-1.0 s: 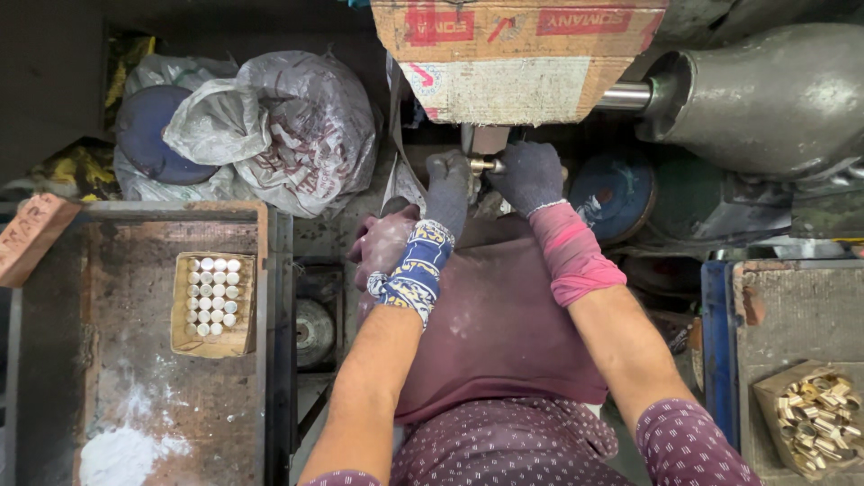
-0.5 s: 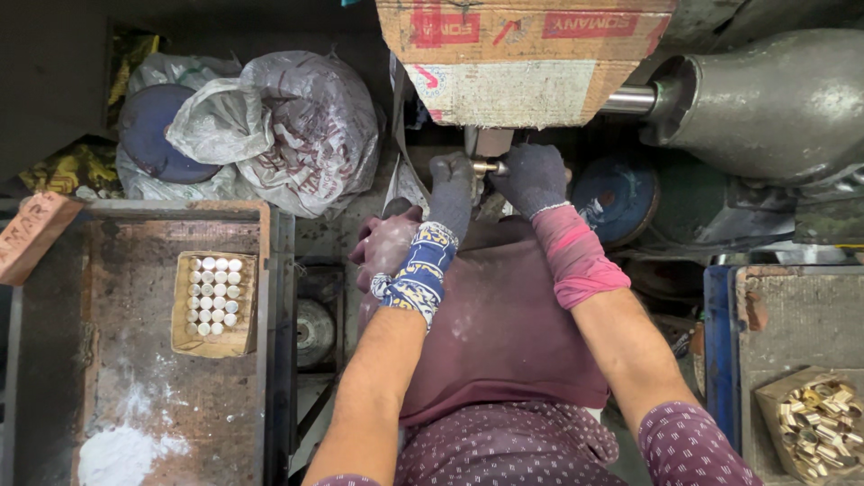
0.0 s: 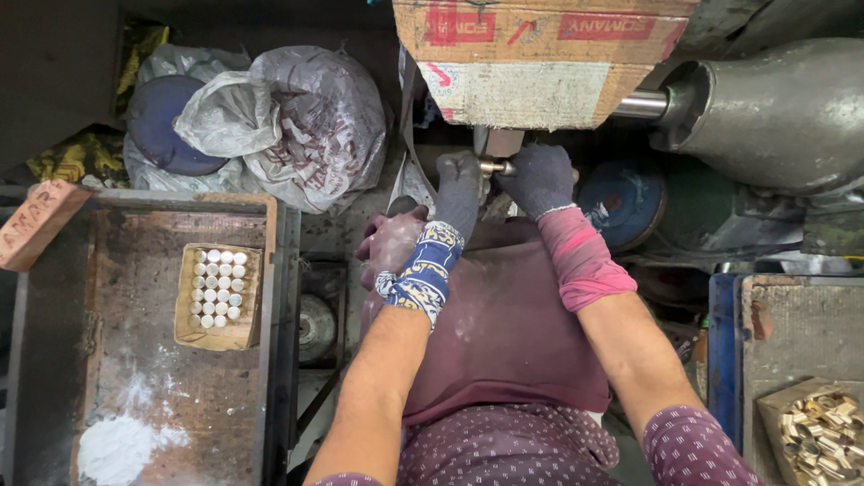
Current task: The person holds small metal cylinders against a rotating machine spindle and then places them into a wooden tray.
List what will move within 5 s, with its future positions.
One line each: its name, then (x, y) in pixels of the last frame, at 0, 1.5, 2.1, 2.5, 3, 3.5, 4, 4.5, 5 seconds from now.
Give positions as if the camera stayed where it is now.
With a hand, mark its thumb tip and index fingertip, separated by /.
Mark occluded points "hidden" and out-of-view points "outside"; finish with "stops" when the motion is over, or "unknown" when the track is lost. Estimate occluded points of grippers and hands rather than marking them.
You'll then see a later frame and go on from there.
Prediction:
brass cylinder on a handled holder: (494, 166) (493, 165) (494, 165) (494, 165) (494, 168) (504, 250) (461, 295) (444, 298) (449, 302)
small worn grey-brown support pad: hidden hidden hidden hidden hidden (459, 239) (449, 257) (445, 266) (431, 269)
left hand: (468, 158)/(474, 168) (470, 154)/(476, 164) (469, 156)/(472, 165) (464, 153)/(480, 168) (473, 159)/(472, 161) (466, 254)/(469, 218) (446, 291)/(454, 260) (440, 299)/(449, 264) (438, 305)/(440, 259)
right hand: (499, 176)/(518, 173) (497, 176)/(516, 171) (496, 175)/(517, 171) (495, 175)/(517, 170) (494, 179)/(511, 173) (496, 287)/(487, 269) (454, 337)/(471, 311) (436, 349)/(454, 319) (439, 346)/(455, 319)

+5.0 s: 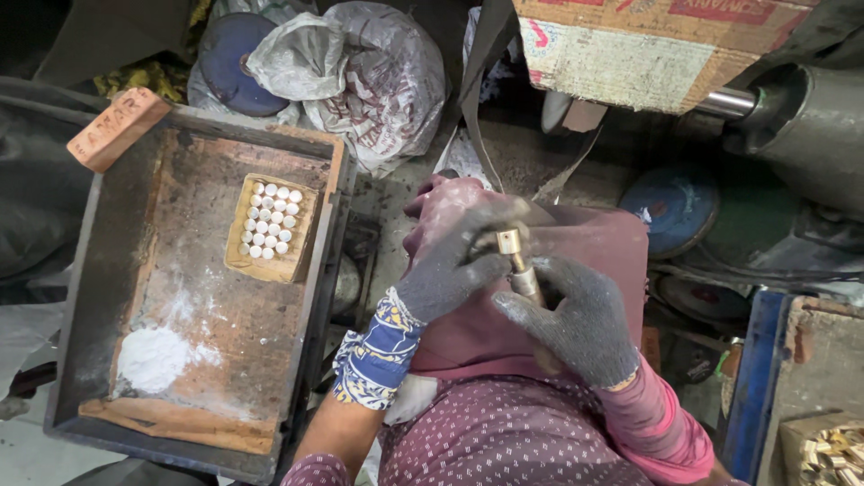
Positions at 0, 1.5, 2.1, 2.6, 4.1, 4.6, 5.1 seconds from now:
brass cylinder on a handled holder: (517, 259) (577, 263) (645, 283) (645, 270) (511, 244) (545, 238) (574, 170)
small worn grey-brown support pad: (502, 225) (501, 235) hidden hidden (469, 230) (512, 219) hidden
left hand: (503, 262)/(512, 217) (490, 245)/(499, 216) (480, 231)/(474, 213) (471, 260)/(464, 239) (459, 233)/(472, 219) (501, 233)/(511, 209) (551, 158)/(551, 147)
right hand: (504, 298)/(519, 276) (558, 295)/(557, 269) (603, 297)/(600, 290) (611, 289)/(612, 269) (531, 265)/(538, 250) (555, 250)/(566, 243) (573, 181)/(589, 177)

